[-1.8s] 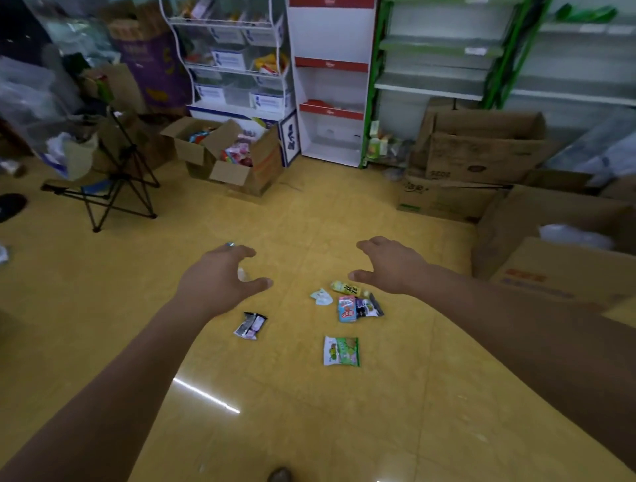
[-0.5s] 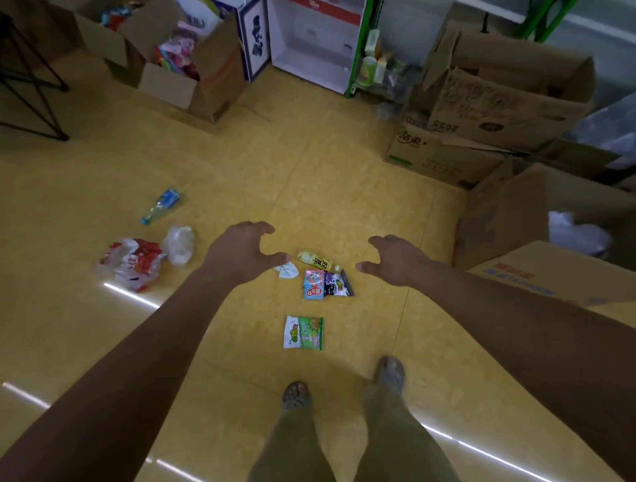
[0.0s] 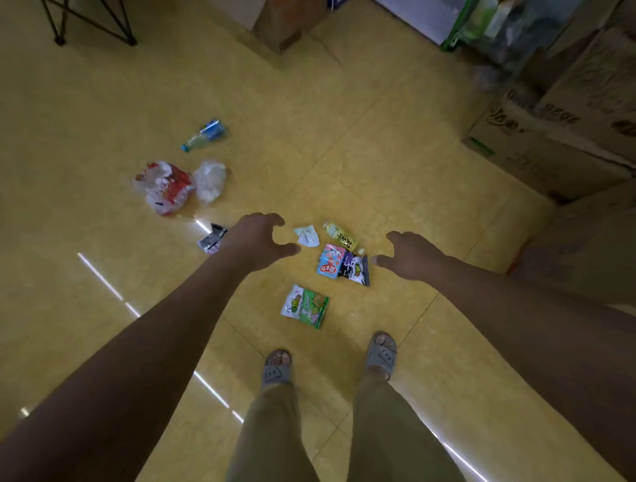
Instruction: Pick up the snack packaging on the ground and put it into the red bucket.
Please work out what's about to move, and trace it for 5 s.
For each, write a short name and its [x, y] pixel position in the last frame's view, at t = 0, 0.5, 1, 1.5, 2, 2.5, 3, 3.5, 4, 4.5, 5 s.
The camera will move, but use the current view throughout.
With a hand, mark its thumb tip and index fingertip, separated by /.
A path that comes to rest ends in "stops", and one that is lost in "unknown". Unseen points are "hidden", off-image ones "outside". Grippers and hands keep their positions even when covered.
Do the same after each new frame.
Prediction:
green and white snack bag: [305, 306] [305, 306] [305, 306] [312, 307] [316, 315] [309, 299] [288, 276] [230, 261] [119, 267] outside outside
black and purple snack bag: [355, 267] [355, 267] [355, 267] [350, 267] [351, 269] [343, 264] [322, 252] [274, 225] [180, 229] outside outside
left hand: [301, 248]/[282, 221] [320, 263]/[303, 246] [314, 304]/[302, 280] [309, 325]/[312, 287] [314, 325]/[310, 298] [309, 313]/[300, 285] [292, 295]/[271, 260] [237, 287]/[197, 242] [119, 311]/[54, 252] outside outside
right hand: [371, 258]/[390, 235] [374, 254]/[390, 240] [353, 274]/[363, 260] [348, 283]/[353, 262] [359, 278]/[355, 265] [354, 272]/[348, 261] [336, 259]/[327, 245] [297, 233]/[281, 218] [212, 231]/[188, 212] [14, 270]/outside outside

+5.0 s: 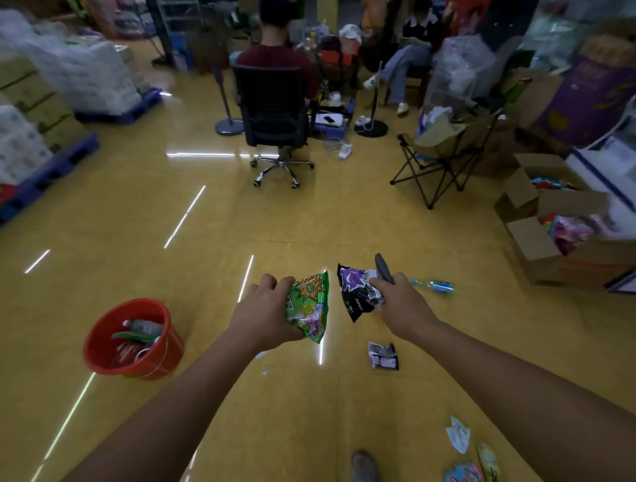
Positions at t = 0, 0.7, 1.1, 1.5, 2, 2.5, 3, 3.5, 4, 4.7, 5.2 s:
green and white snack bag: [307, 306] [232, 284] [165, 304] [79, 313] [14, 310] [4, 305] [41, 296] [86, 319] [106, 335] [104, 325] [98, 330]
black and purple snack bag: [360, 289] [281, 256] [217, 273] [154, 274] [105, 272] [92, 265] [106, 276] [129, 307] [142, 322] [144, 320] [154, 320]
left hand: [306, 336]/[294, 277] [245, 309]/[208, 269] [184, 327]/[138, 293] [105, 331]/[60, 308] [44, 327]/[4, 312] [31, 316]/outside [62, 302]/[36, 313] [100, 319]/[90, 334] [111, 351]/[107, 357] [124, 342]/[111, 330] [114, 326]/[103, 319]
right hand: [386, 301]/[371, 280] [305, 254]/[287, 246] [240, 267]/[219, 262] [175, 266]/[156, 263] [122, 263]/[106, 261] [105, 257]/[92, 256] [115, 267]/[112, 271] [134, 307]/[135, 309] [143, 314]/[146, 320] [143, 318]/[151, 324] [129, 315]/[146, 311]

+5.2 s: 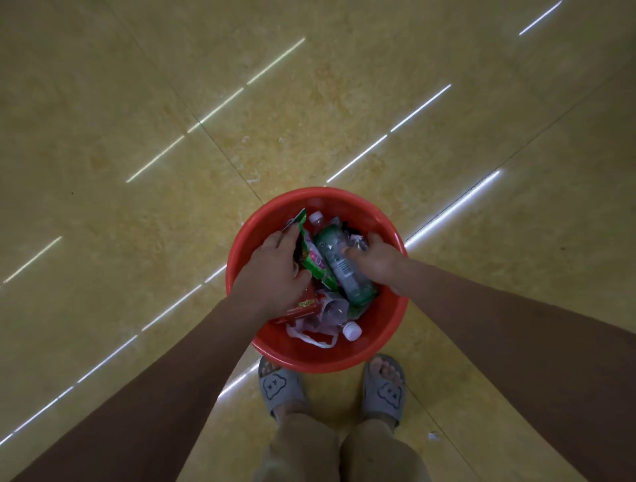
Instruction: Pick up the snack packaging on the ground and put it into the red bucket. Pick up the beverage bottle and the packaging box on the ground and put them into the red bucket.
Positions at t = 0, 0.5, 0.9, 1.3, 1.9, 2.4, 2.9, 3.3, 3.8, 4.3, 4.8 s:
left hand: [308, 269]/[294, 220] [349, 231]/[326, 177] [476, 197]/[411, 49] unknown
right hand: [340, 243]/[366, 235] [374, 230]/[381, 231] [521, 286]/[518, 209] unknown

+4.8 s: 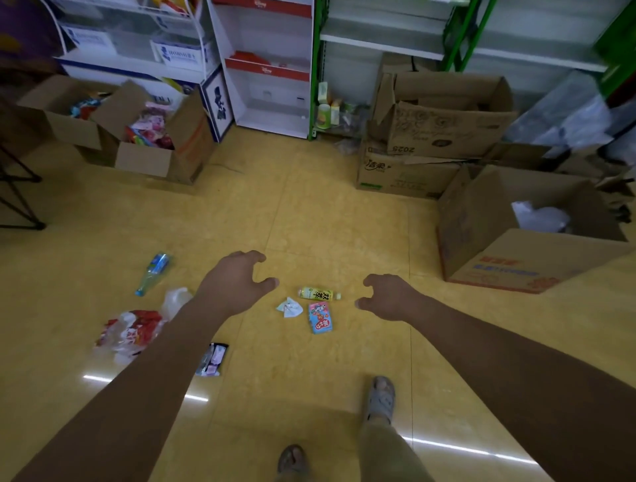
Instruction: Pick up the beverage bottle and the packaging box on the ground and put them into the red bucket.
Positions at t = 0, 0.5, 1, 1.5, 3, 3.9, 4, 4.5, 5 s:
blue and pink snack box: [320, 317] [320, 317] [320, 317] [320, 317] [291, 265] [205, 287] [193, 303] outside outside
yellow-label beverage bottle: [317, 294] [317, 294] [317, 294] [317, 294] [305, 249] [200, 252] [186, 264] [94, 380] outside
left hand: [278, 279]/[263, 255] [320, 249]/[302, 238] [323, 279]/[309, 274] [330, 316]/[309, 306] [301, 278]/[271, 250] [231, 305]/[156, 277] [223, 322]/[141, 297] outside outside
right hand: [355, 300]/[367, 281] [374, 254]/[378, 243] [356, 272]/[360, 263] [332, 304]/[335, 289] [318, 261]/[320, 246] [234, 252]/[217, 226] [224, 264]/[204, 239] [151, 361]/[110, 337] outside

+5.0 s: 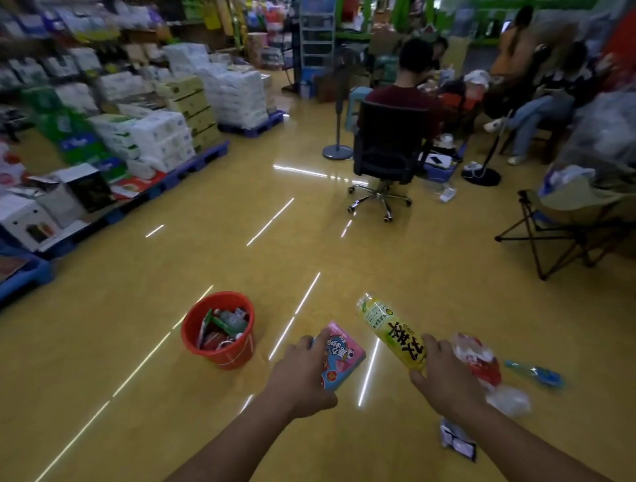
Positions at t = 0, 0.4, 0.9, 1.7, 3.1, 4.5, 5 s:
blue and pink snack box: [341, 357] [238, 344] [192, 318] [175, 274] [202, 318] [205, 330] [203, 333]
yellow-label beverage bottle: [394, 333] [304, 317] [255, 291] [222, 267] [223, 303] [217, 316] [221, 315]
left hand: [336, 397]/[328, 320] [239, 383]/[227, 316] [198, 347]/[179, 302] [184, 288]/[160, 270] [208, 318]/[193, 318] [205, 329]/[206, 332] [199, 290]/[195, 291]
right hand: [411, 368]/[422, 335] [320, 343]/[327, 313] [269, 305]/[273, 282] [233, 272]/[236, 260] [231, 309]/[222, 295] [225, 329]/[214, 322] [226, 296]/[223, 293]

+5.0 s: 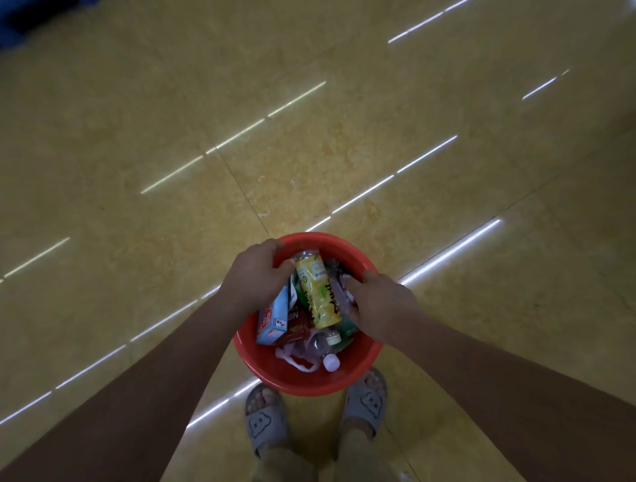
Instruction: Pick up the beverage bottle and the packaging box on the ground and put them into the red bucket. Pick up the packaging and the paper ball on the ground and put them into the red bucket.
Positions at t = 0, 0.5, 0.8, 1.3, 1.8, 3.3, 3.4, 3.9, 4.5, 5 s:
left hand: [292, 259]/[284, 242] [412, 210]/[379, 158] [594, 171]/[513, 76] unknown
right hand: [348, 304]/[345, 279] [445, 258]/[444, 229] [585, 234]/[573, 180] unknown

